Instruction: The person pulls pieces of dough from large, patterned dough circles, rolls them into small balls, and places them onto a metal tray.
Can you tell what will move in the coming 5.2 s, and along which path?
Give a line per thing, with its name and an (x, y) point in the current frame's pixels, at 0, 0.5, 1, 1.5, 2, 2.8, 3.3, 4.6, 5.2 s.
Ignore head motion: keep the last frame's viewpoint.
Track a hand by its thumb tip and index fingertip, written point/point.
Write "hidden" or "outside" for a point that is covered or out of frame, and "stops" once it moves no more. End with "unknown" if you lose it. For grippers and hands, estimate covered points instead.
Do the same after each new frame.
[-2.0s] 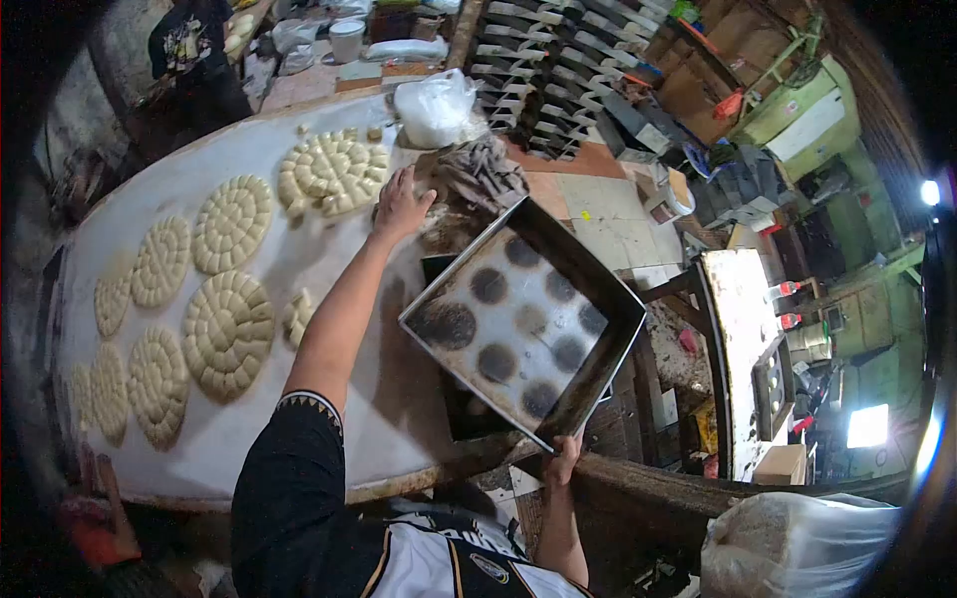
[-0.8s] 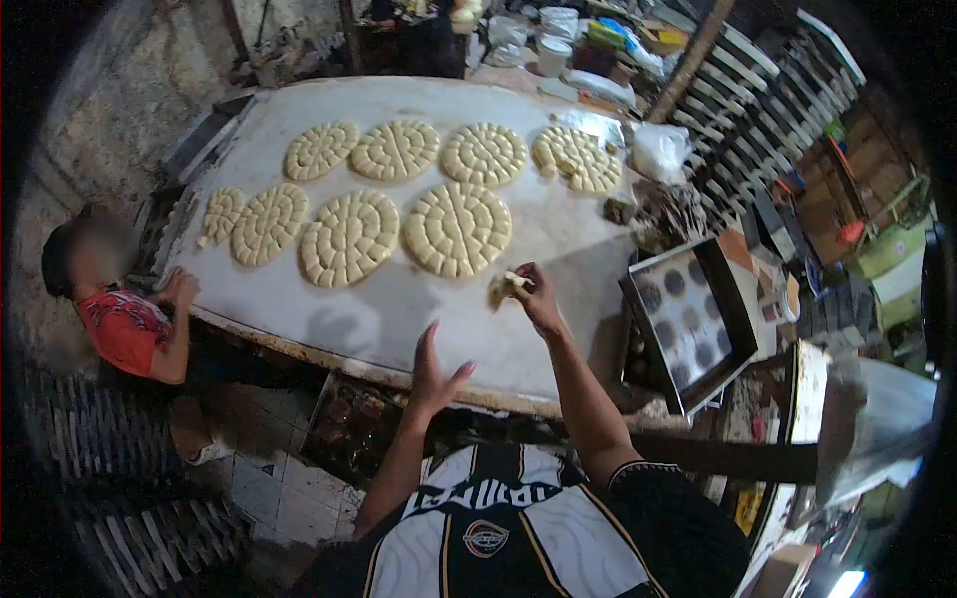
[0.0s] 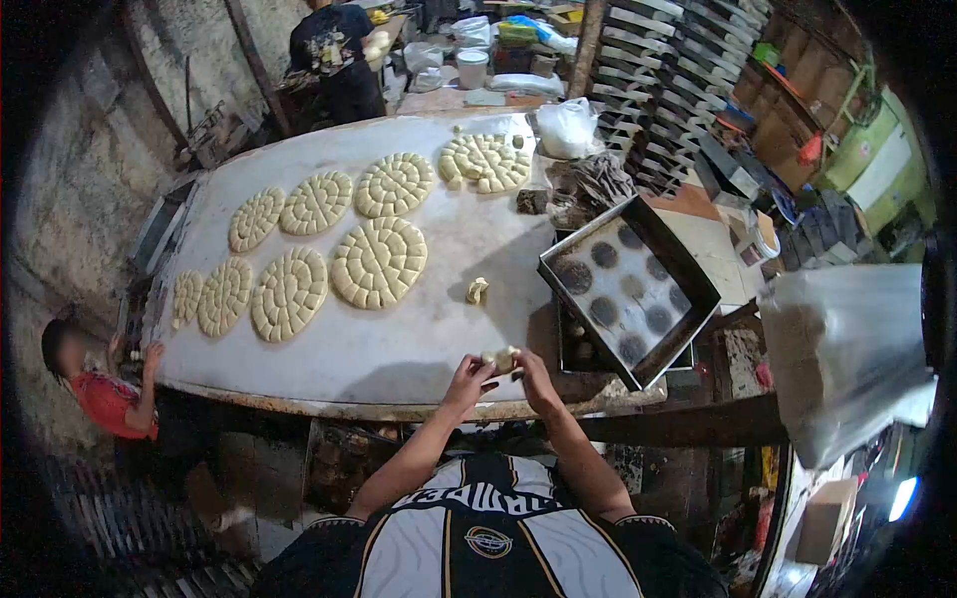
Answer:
small dough piece: (508, 359) (479, 366) (513, 345) (484, 372) hidden hidden hidden (636, 365) (636, 365)
small dough piece: (492, 362) (426, 364) hidden hidden hidden (383, 380) (547, 340) (621, 346) (621, 346)
small dough piece: (478, 287) (478, 287) (478, 287) (478, 287) (478, 287) (478, 287) (478, 287) (478, 287) (429, 317)
small dough piece: (474, 296) (474, 296) (474, 296) (474, 296) (474, 296) (474, 296) (474, 296) (474, 296) (423, 321)
left hand: (489, 362)/(487, 364) (417, 358)/(415, 353) (386, 335)/(381, 335) (393, 356)/(390, 357) (394, 340)/(392, 339) (390, 378)/(387, 375) (553, 351)/(553, 334) (511, 336)/(513, 332) (409, 321)/(409, 310)
right hand: (516, 351)/(506, 352) (477, 360)/(477, 357) (497, 351)/(500, 341) (471, 364)/(479, 357) (461, 343)/(463, 333) (435, 380)/(441, 367) (515, 409)/(506, 409) (541, 353)/(538, 332) (418, 317)/(423, 306)

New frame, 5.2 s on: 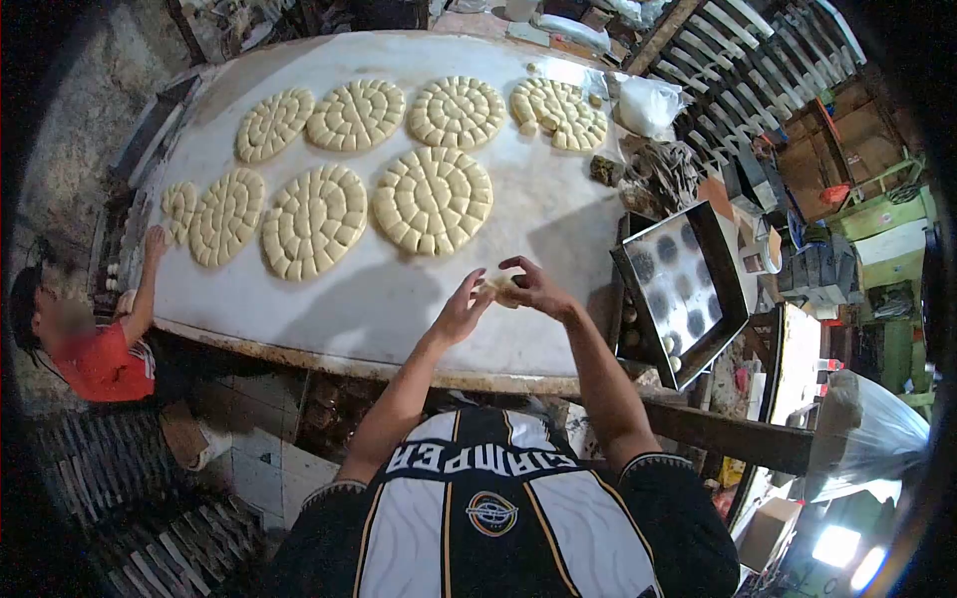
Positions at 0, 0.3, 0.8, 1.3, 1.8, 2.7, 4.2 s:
small dough piece: (508, 287) (513, 335) (537, 333) (556, 332) (547, 343) (529, 362) (660, 325)
small dough piece: (490, 284) (468, 309) hidden hidden hidden (524, 327) (652, 305)
left hand: (490, 291)/(483, 273) (481, 310)/(478, 310) (472, 301)/(466, 300) (434, 311)/(431, 312) (464, 306)/(462, 302) (531, 333)/(531, 319) (550, 300)/(549, 297)
right hand: (502, 288)/(502, 272) (509, 337)/(510, 332) (546, 315)/(550, 303) (543, 331)/(552, 327) (498, 313)/(503, 301) (525, 365)/(528, 357) (588, 315)/(593, 299)

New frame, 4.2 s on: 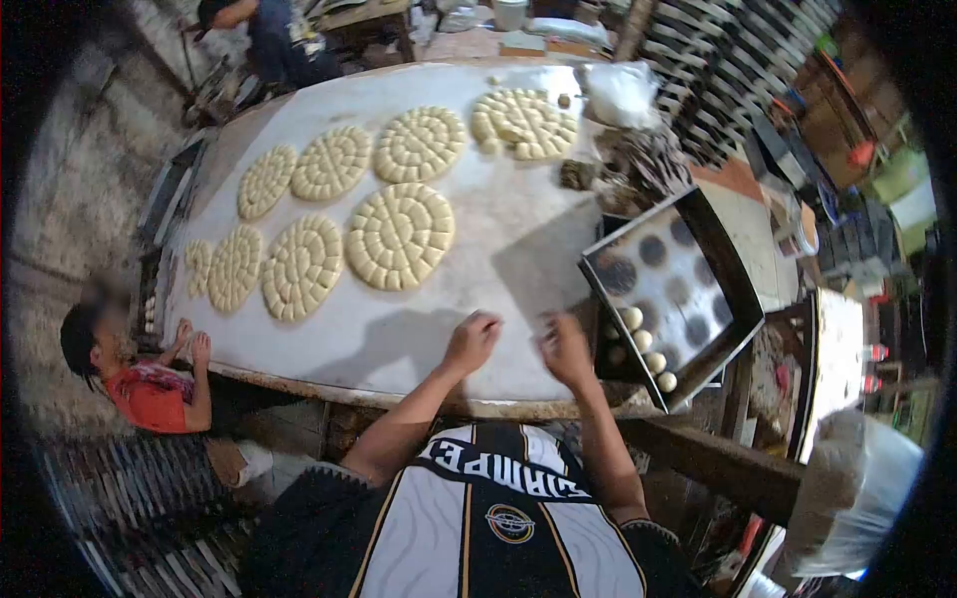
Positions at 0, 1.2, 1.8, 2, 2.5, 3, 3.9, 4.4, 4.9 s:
small dough piece: hidden (420, 280) (450, 346) (392, 356) hidden hidden (526, 323) (618, 295) (618, 295)
small dough piece: hidden (456, 288) (484, 332) (535, 331) (528, 350) (519, 362) (503, 383) (662, 363) (602, 269)
left hand: (497, 326)/(498, 322) (417, 278)/(418, 276) (452, 341)/(454, 338) (396, 349)/(392, 348) (412, 341)/(407, 340) (429, 328)/(428, 324) (534, 333)/(535, 319) (632, 278)/(629, 271) (370, 395)/(373, 395)
right hand: (539, 338)/(546, 320) (444, 262)/(438, 265) (477, 332)/(479, 321) (525, 327)/(530, 323) (510, 346)/(520, 341) (472, 316)/(477, 308) (501, 389)/(505, 381) (670, 368)/(687, 356) (614, 293)/(624, 282)

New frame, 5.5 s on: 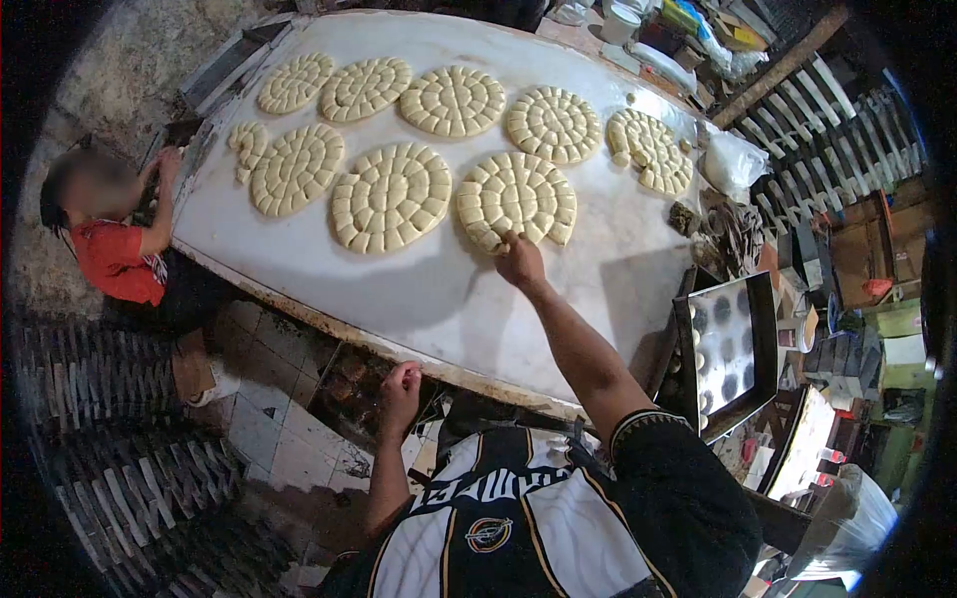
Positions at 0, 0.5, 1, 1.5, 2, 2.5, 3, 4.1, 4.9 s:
small dough piece: (498, 248) (516, 331) hidden hidden hidden (506, 351) (731, 394) (711, 394) (711, 394)
small dough piece: (510, 242) (533, 330) (552, 342) (568, 353) (581, 362) (608, 403) (634, 445) (712, 415) (712, 415)
small dough piece: hidden hidden hidden hidden hidden hidden hidden (550, 228) (561, 330)
small dough piece: hidden hidden hidden hidden hidden hidden hidden (566, 223) (579, 319)
left hand: (417, 372)/(417, 366) (526, 331)/(522, 329) (523, 345)/(517, 337) (536, 307)/(532, 304) (499, 323)/(495, 321) (514, 357)/(516, 346) (731, 403)/(731, 391) (467, 323)/(465, 322) (551, 334)/(550, 327)
right hand: (501, 250)/(502, 235) (530, 344)/(528, 323) (597, 375)/(607, 365) (584, 334)/(586, 327) (581, 355)/(588, 352) (562, 356)/(571, 346) (657, 441)/(649, 440) (564, 217)/(584, 222) (584, 314)/(573, 305)

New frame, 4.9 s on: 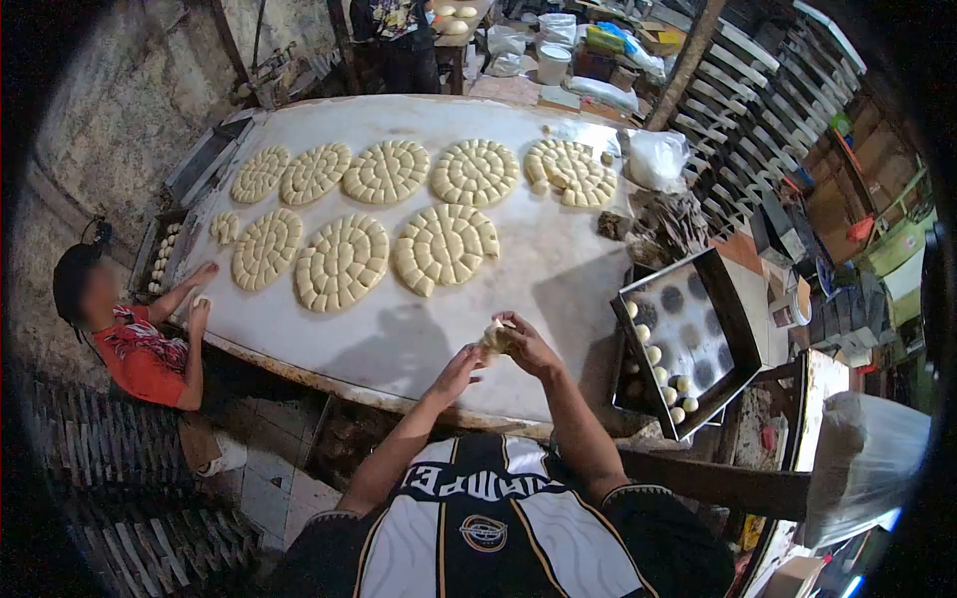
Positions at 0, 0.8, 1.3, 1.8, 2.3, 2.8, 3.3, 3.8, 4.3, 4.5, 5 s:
small dough piece: (489, 347) (446, 332) (447, 349) (448, 366) (449, 381) (677, 349) (669, 345) stops
small dough piece: (498, 332) hidden hidden hidden hidden (553, 442) (674, 365) stops
small dough piece: hidden hidden hidden hidden hidden hidden hidden hidden (472, 255) (486, 253) (487, 345)
small dough piece: hidden hidden hidden hidden hidden hidden hidden hidden (477, 237) (491, 241) (512, 336)
left hand: (479, 352)/(482, 348) (450, 330)/(450, 326) (472, 350)/(470, 348) (455, 335)/(450, 329) (458, 382)/(455, 377) (683, 354)/(681, 344) (680, 341)/(673, 337) (477, 353)/(477, 352) (358, 372)/(364, 371) (369, 360)/(373, 360) (488, 339)/(489, 340)
right hand: (501, 326)/(492, 321) (562, 355)/(570, 347) (519, 361)/(526, 356) (531, 345)/(535, 339) (499, 388)/(506, 377) (573, 428)/(561, 429) (692, 379)/(702, 369) (520, 367)/(522, 352) (468, 224)/(488, 223) (476, 233)/(479, 240) (509, 339)/(510, 328)

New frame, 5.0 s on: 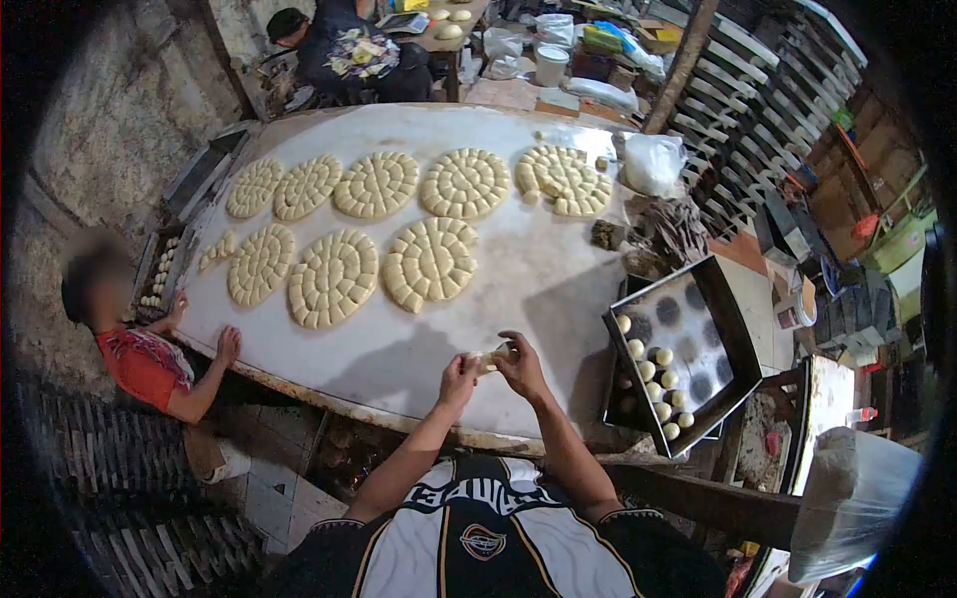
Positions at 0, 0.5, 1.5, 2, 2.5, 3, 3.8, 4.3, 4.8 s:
small dough piece: (476, 362) hidden hidden (441, 393) (651, 335) (644, 319) stops
small dough piece: (498, 354) hidden hidden hidden (594, 480) (655, 337) stops
small dough piece: hidden hidden hidden hidden hidden hidden (403, 302) (443, 373) hidden
small dough piece: hidden hidden hidden hidden hidden hidden (413, 305) (467, 378) (508, 387)
left hand: (475, 357)/(477, 357) (479, 353)/(473, 351) (466, 375)/(467, 370) (453, 399)/(453, 388) (672, 326)/(656, 327) (471, 348)/(479, 353) (408, 294)/(405, 301) (442, 373)/(438, 362) (468, 354)/(464, 352)
right hand: (494, 358)/(496, 346) (533, 372)/(534, 365) (487, 370)/(490, 361) (512, 409)/(518, 398) (618, 471)/(605, 468) (660, 334)/(675, 321) (408, 298)/(408, 307) (466, 376)/(468, 371) (529, 378)/(533, 370)

